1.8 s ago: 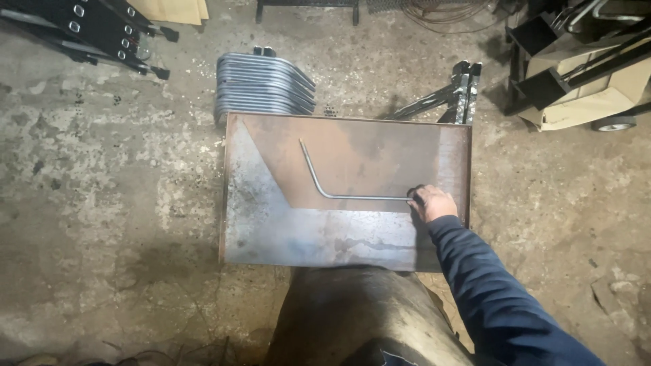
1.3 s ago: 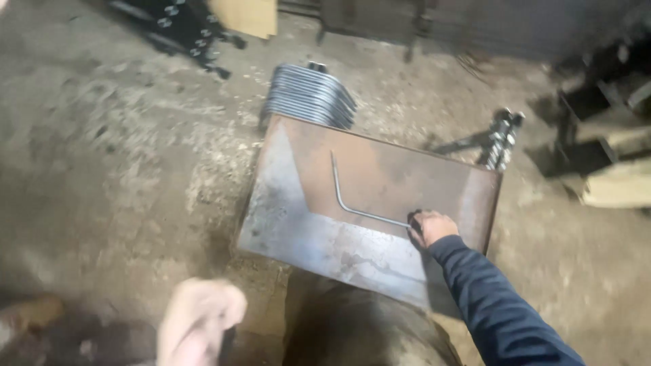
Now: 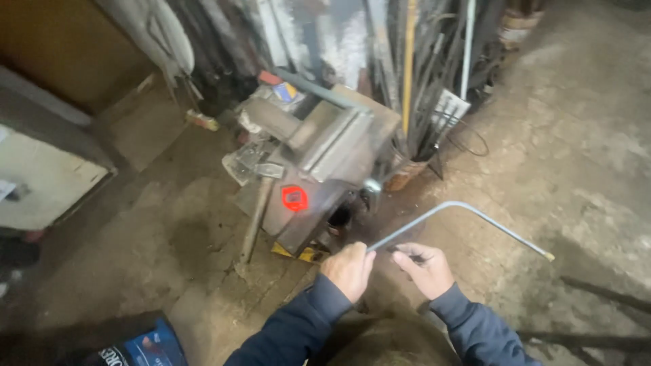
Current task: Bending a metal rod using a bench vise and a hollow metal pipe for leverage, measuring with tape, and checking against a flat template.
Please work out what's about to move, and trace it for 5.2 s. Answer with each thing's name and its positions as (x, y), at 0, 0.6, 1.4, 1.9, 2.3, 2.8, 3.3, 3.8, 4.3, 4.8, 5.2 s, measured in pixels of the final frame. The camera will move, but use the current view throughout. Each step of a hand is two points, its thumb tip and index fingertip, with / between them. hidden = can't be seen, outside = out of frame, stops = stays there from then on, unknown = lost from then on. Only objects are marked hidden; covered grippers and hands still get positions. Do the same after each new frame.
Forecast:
bent metal rod: (419, 220) (360, 162) (351, 152) (365, 137) stops
red tape measure: (295, 197) (295, 197) (295, 197) (295, 197) (295, 197) (295, 197) (312, 192) (312, 262) (246, 248) (229, 232) (256, 199)
steel vise handle: (356, 199) (405, 195) (358, 236) (369, 231) (366, 225) (373, 220) (363, 215) stops
left hand: (372, 256)/(360, 258) (329, 201)/(315, 213) (330, 194)/(315, 203) (277, 182)/(277, 192) (299, 205)/(293, 212) (298, 206)/(296, 208) (333, 211)/(314, 196) (340, 288)/(328, 253) (277, 266)/(269, 248) (275, 254)/(269, 237) (329, 208)/(320, 195)
right hand: (395, 259)/(392, 253) (421, 179)/(413, 186) (359, 254)/(350, 246) (356, 256)/(350, 255) (344, 265)/(343, 255) (355, 261)/(350, 245) (370, 250)/(369, 241) (343, 266)/(349, 270) (354, 200)/(352, 199) (360, 211)/(362, 213) (353, 258)/(357, 256)

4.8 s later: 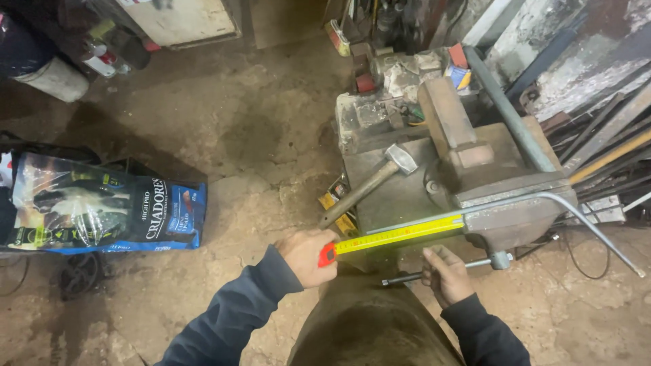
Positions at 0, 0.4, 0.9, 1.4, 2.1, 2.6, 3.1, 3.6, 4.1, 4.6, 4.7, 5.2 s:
bent metal rod: (503, 202) (503, 202) (496, 194) (484, 202) (476, 204) (488, 193) stops
red tape measure: (328, 255) (371, 232) (418, 206) (418, 206) (418, 206) (418, 206) (400, 221) (385, 306) (327, 276) (319, 252) (320, 247) (342, 244)
steel vise handle: (442, 270) (442, 270) (440, 267) (439, 267) (482, 257) (438, 270) (438, 270) (438, 270) (438, 270) (438, 270) (438, 270) (441, 254)
left hand: (335, 265)/(334, 244) (395, 234)/(393, 217) (431, 220)/(423, 213) (426, 220)/(416, 217) (423, 224)/(410, 219) (370, 204)/(368, 200) (392, 233)/(380, 201) (374, 306)/(376, 267) (325, 275)/(325, 256) (335, 255)/(331, 240) (335, 253)/(332, 237) (349, 253)/(340, 223)
right hand: (427, 253)/(428, 256) (397, 294)/(401, 293) (394, 297)/(403, 292) (383, 272)/(388, 264) (484, 246)/(489, 241) (399, 307)/(392, 295) (405, 297)/(411, 281) (381, 301)/(382, 296) (426, 234)/(425, 231) (421, 245)/(422, 251) (419, 248)/(420, 254) (380, 280)/(383, 266)

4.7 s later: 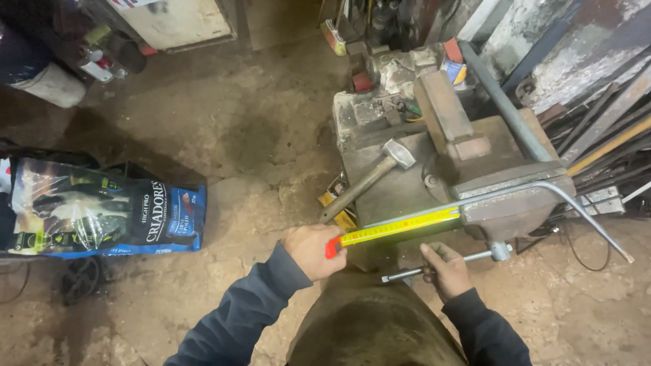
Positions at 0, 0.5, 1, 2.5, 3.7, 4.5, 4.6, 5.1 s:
red tape measure: (334, 246) (357, 242) (414, 209) (447, 123) stops
hollow grey metal pipe: (505, 103) (505, 103) (505, 103) (566, 292) (311, 265) (356, 198) (359, 191) (385, 205)
steel vise handle: (442, 265) (450, 254) (448, 279) (520, 172) stops
left hand: (343, 251)/(340, 235) (356, 252)/(347, 221) (388, 226)/(390, 205) (373, 290)/(368, 277) unknown
right hand: (426, 247)/(427, 254) (386, 279)/(389, 265) (369, 309)/(376, 299) (520, 345)/(529, 358) (326, 247)/(322, 252) (325, 223)/(328, 218) (328, 212)/(332, 211) (375, 241)/(380, 239)

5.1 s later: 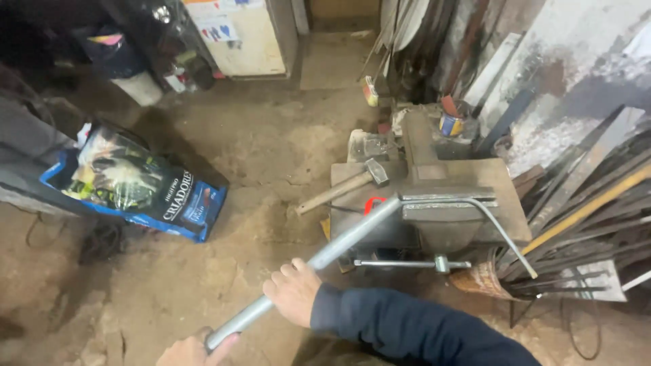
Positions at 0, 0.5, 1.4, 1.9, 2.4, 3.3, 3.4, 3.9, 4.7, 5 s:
bent metal rod: (437, 201) (437, 201) (437, 201) (437, 201) (437, 201) (437, 201) (437, 201) (437, 201) (458, 148) (522, 217)
hollow grey metal pipe: (303, 271) (254, 310) (262, 342) (316, 353) outside (497, 159) (498, 141) (459, 65) stops
left hand: (232, 340)/(216, 338) outside outside unknown
right hand: (274, 294)/(278, 295) (217, 332)/(220, 330) outside outside outside/(410, 365) (489, 229)/(503, 220) (492, 202)/(507, 195) (375, 236)/(381, 214) outside outside

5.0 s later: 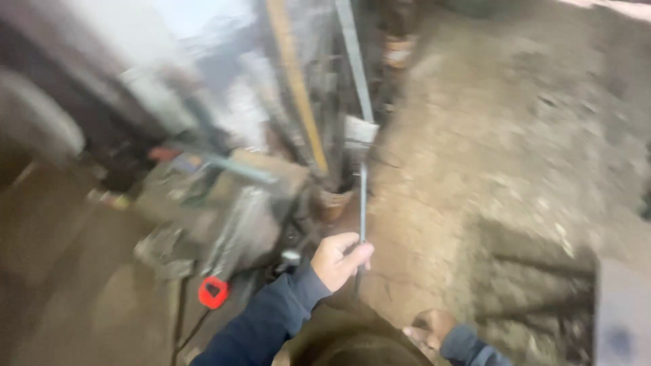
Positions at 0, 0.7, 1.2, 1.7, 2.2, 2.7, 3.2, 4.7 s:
bent metal rod: (363, 208) (553, 342) outside outside outside outside outside outside
left hand: (372, 253)/(370, 264) (540, 288)/(536, 293) outside/(650, 365) outside outside outside outside outside
right hand: (410, 331)/(417, 329) outside outside outside outside outside outside outside

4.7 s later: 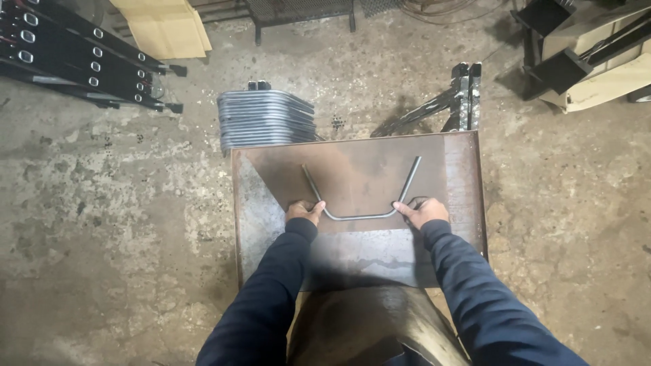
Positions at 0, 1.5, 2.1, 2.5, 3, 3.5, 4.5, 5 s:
bent metal rod: (362, 218) (363, 293) (365, 295) (364, 295) (365, 294) (364, 299) (374, 294) (377, 295)
left hand: (323, 204)/(314, 210) (323, 274)/(313, 285) (324, 277)/(311, 283) (322, 277)/(312, 280) (322, 275)/(314, 277) (322, 278)/(313, 280) (326, 266)/(315, 274) (325, 277)/(325, 277)
right hand: (394, 206)/(412, 217) (400, 279)/(416, 285) (400, 280)/(416, 284) (397, 279)/(412, 284) (398, 279)/(409, 286) (396, 285)/(412, 288) (410, 273)/(430, 284) (412, 273)/(428, 281)

